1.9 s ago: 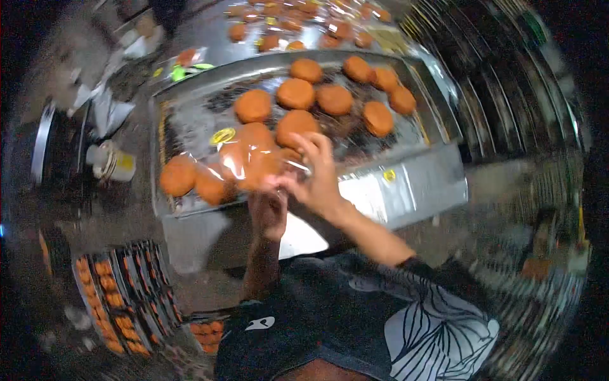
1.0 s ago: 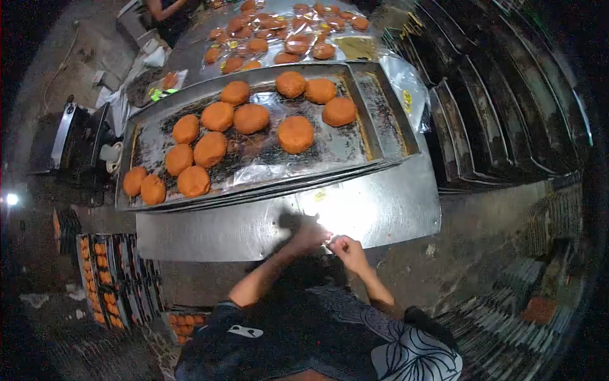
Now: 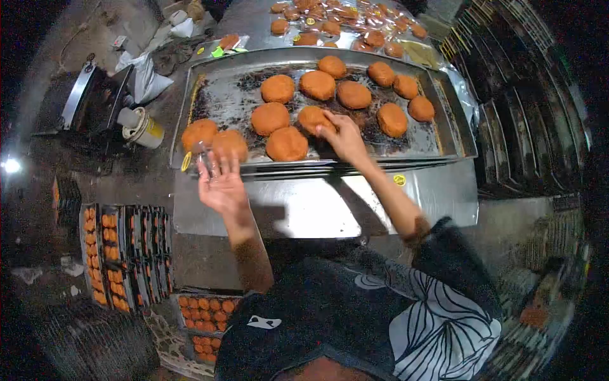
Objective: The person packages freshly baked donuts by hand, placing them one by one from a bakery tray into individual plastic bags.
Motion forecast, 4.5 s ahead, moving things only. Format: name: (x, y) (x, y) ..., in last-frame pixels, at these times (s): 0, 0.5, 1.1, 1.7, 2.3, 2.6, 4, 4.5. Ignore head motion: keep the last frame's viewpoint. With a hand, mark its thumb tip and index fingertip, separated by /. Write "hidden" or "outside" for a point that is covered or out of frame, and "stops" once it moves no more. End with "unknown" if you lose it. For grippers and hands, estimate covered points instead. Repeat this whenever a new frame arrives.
round golden donut: (315, 121) (365, 150) hidden hidden hidden hidden hidden hidden
round golden donut: (286, 145) (286, 145) (286, 145) (286, 145) (292, 151) (344, 151) hidden hidden
round golden donut: (392, 119) (392, 119) (392, 119) (392, 119) (392, 119) (392, 119) (392, 119) (362, 131)
clear bag with yellow sticker: (207, 162) (372, 146) hidden hidden hidden hidden hidden hidden
clear bag with yellow sticker: hidden hidden (413, 207) (421, 152) (225, 148) (345, 138) hidden hidden
clear bag with yellow sticker: hidden hidden hidden hidden hidden hidden (392, 148) (296, 122)
left hand: (208, 168)/(209, 153) (367, 159)/(378, 148) (411, 215)/(409, 213) (413, 203)/(406, 195) (222, 160)/(219, 142) (344, 165)/(341, 139) (389, 152)/(394, 144) (295, 125)/(291, 112)
right hand: (315, 135)/(322, 112) (380, 184)/(425, 149) (425, 225)/(424, 222) (443, 175)/(424, 164) (290, 149)/(310, 114) (353, 158)/(379, 128) (422, 163)/(402, 149) (371, 150)/(378, 115)

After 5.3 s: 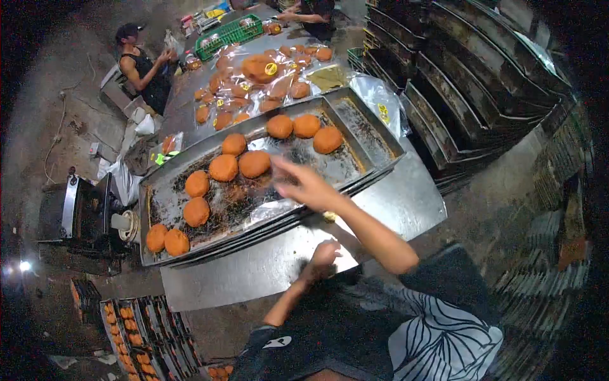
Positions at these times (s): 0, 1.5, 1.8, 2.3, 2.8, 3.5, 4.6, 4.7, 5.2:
round golden donut: (306, 126) (226, 195) (242, 205) (270, 224) (244, 212) (272, 94) hidden hidden hidden
round golden donut: (327, 140) (327, 140) (327, 140) (327, 140) (327, 140) (327, 140) (327, 140) (327, 140) (253, 214)
clear bag with yellow sticker: (330, 233) (186, 214) (216, 180) (202, 192) (190, 193) (271, 97) hidden hidden hidden
clear bag with yellow sticker: hidden hidden hidden hidden hidden (334, 235) (332, 182) (297, 196) (200, 225)
left hand: (342, 254)/(340, 246) (179, 220)/(180, 213) (218, 207)/(230, 189) (202, 199)/(206, 189) (210, 206)/(218, 183) (344, 263)/(341, 252) (334, 232)/(331, 223) (283, 213)/(288, 207) (197, 232)/(195, 221)
right hand: (282, 184)/(281, 164) (232, 203)/(222, 177) (247, 220)/(250, 178) (278, 242)/(269, 218) (249, 223)/(253, 181) (260, 150)/(261, 134) (354, 191)/(338, 181) (321, 205)/(302, 197) (254, 227)/(241, 196)

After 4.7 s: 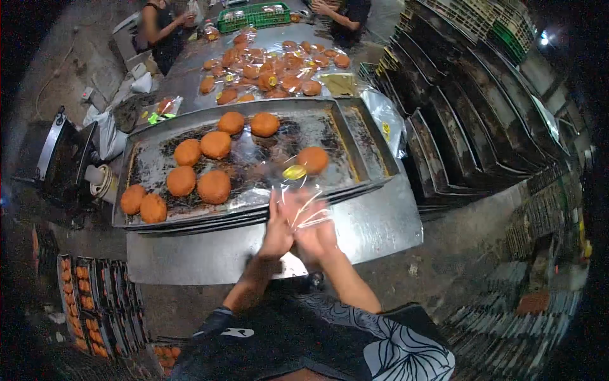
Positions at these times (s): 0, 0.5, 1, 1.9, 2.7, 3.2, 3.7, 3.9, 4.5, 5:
round golden donut: (312, 160) (244, 196) (264, 197) hidden hidden hidden hidden hidden hidden hidden
round golden donut: (214, 187) (214, 187) (214, 187) (214, 187) (166, 204) (236, 200) hidden hidden hidden hidden
round golden donut: (265, 125) (265, 125) (265, 125) (265, 125) (265, 125) (265, 125) (265, 125) (265, 125) (265, 125) (185, 184)
clear bag with yellow sticker: (299, 189) (188, 195) (269, 195) hidden hidden hidden hidden hidden hidden hidden
clear bag with yellow sticker: hidden hidden hidden (319, 235) (140, 217) (228, 194) hidden hidden hidden hidden
clear bag with yellow sticker: hidden hidden hidden hidden hidden hidden (313, 239) (320, 236) (221, 178) (153, 183)
left hand: (281, 202)/(286, 198) (184, 201)/(182, 190) (271, 210)/(279, 206) (330, 247)/(327, 248) (138, 216)/(139, 202) (244, 216)/(252, 205) (312, 249)/(310, 246) (328, 252)/(327, 252) (223, 186)/(229, 176) (155, 189)/(161, 174)
right hand: (322, 202)/(303, 191) (249, 210)/(245, 175) (282, 214)/(302, 187) (333, 255)/(330, 250) (175, 218)/(162, 185) (254, 210)/(269, 181) (317, 261)/(317, 258) (326, 257)/(327, 260) (240, 189)/(233, 189) (190, 198)/(177, 174)

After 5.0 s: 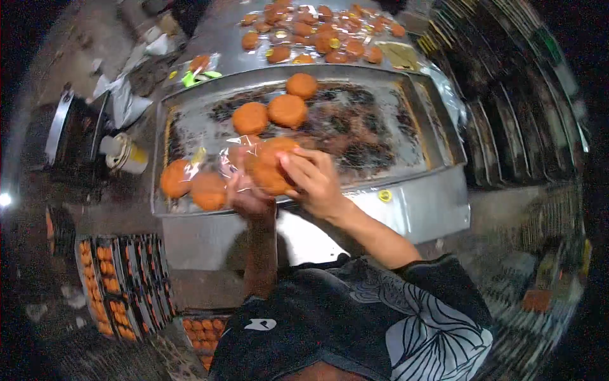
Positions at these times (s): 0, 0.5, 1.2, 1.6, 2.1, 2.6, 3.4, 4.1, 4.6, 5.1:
round golden donut: (274, 166) (356, 170) hidden hidden hidden hidden hidden hidden hidden hidden
round golden donut: (245, 152) (245, 152) (245, 152) (245, 152) (228, 162) (301, 169) hidden hidden hidden hidden
round golden donut: (250, 118) (250, 118) (250, 118) (250, 118) (250, 118) (250, 118) (250, 118) (250, 118) (244, 109) (279, 178)
clear bag with yellow sticker: (225, 164) (367, 173) hidden hidden hidden hidden hidden hidden hidden hidden
clear bag with yellow sticker: hidden hidden (407, 227) (379, 165) (148, 226) (308, 167) hidden hidden hidden hidden
clear bag with yellow sticker: hidden hidden hidden hidden hidden hidden (402, 217) (268, 182) (137, 200) (229, 160)
left hand: (231, 173)/(232, 151) (383, 209)/(382, 199) (403, 235)/(401, 234) (386, 218)/(382, 208) (150, 230)/(151, 214) (304, 184)/(314, 170) (409, 231)/(404, 230) (308, 207)/(312, 200) (136, 221)/(138, 193) (252, 176)/(240, 153)
right hand: (292, 187)/(282, 159) (391, 170)/(389, 163) (408, 246)/(408, 245) (418, 186)/(390, 167) (230, 183)/(221, 155) (340, 200)/(379, 170) (416, 237)/(415, 236) (302, 152)/(285, 157) (242, 124)/(240, 100) (281, 194)/(306, 147)

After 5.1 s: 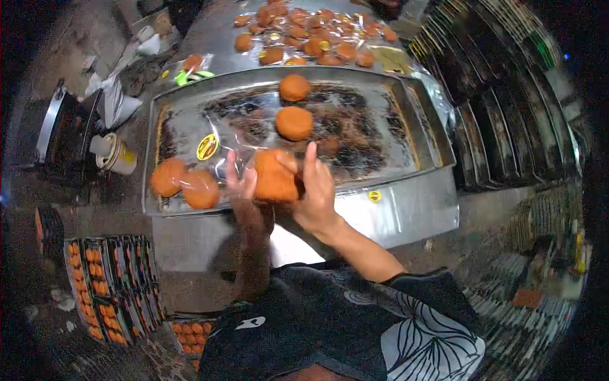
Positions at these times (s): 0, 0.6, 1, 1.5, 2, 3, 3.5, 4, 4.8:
round golden donut: (275, 175) (405, 207) (420, 212) (393, 199) (435, 47) hidden hidden hidden hidden
clear bag with yellow sticker: (225, 157) (364, 161) (355, 173) (399, 192) (444, 52) hidden hidden hidden hidden
clear bag with yellow sticker: hidden hidden hidden hidden hidden (387, 227) (324, 180) hidden hidden
left hand: (248, 174)/(235, 152) (378, 185)/(372, 163) (342, 188)/(356, 154) (391, 214)/(395, 185) (379, 236)/(379, 230) (392, 234)/(388, 235) (305, 187)/(300, 170) (316, 198)/(311, 181) (421, 244)/(425, 240)
right hand: (277, 191)/(304, 144) (432, 207)/(399, 192) (420, 234)/(442, 203) (397, 226)/(434, 187) (410, 176)/(416, 148) (390, 241)/(391, 240) (350, 186)/(316, 173) (374, 222)/(378, 210) (434, 268)/(436, 263)

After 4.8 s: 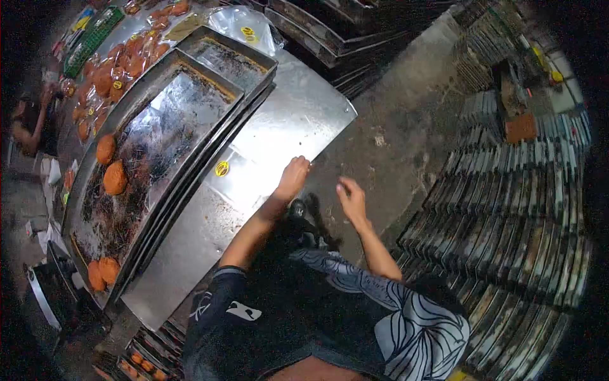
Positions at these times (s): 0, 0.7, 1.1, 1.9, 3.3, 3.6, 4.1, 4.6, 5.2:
round golden donut: (115, 178) (115, 178) (115, 178) (91, 224) (65, 71) hidden hidden hidden hidden
round golden donut: (96, 275) (96, 275) (96, 275) (96, 275) (96, 275) (96, 275) (96, 275) (95, 281) (101, 248)
clear bag with yellow sticker: hidden (311, 199) (242, 212) (87, 289) (57, 77) hidden hidden hidden hidden
clear bag with yellow sticker: hidden hidden hidden hidden hidden (241, 187) (172, 229) (110, 337) (78, 261)
left hand: (307, 171)/(308, 164) (296, 194)/(297, 189) (236, 205)/(236, 202) (86, 294)/(82, 279) (249, 195)/(248, 188) (250, 198)/(249, 193) (186, 213)/(185, 212) (107, 339)/(105, 331) (90, 270)/(89, 242)
right hand: (339, 187)/(342, 178) (300, 201)/(300, 194) (248, 203)/(249, 199) (94, 238)/(76, 230) (158, 178)/(145, 152) (257, 217)/(257, 211) (197, 211)/(191, 210) (93, 288)/(79, 280) (95, 271)/(72, 235)

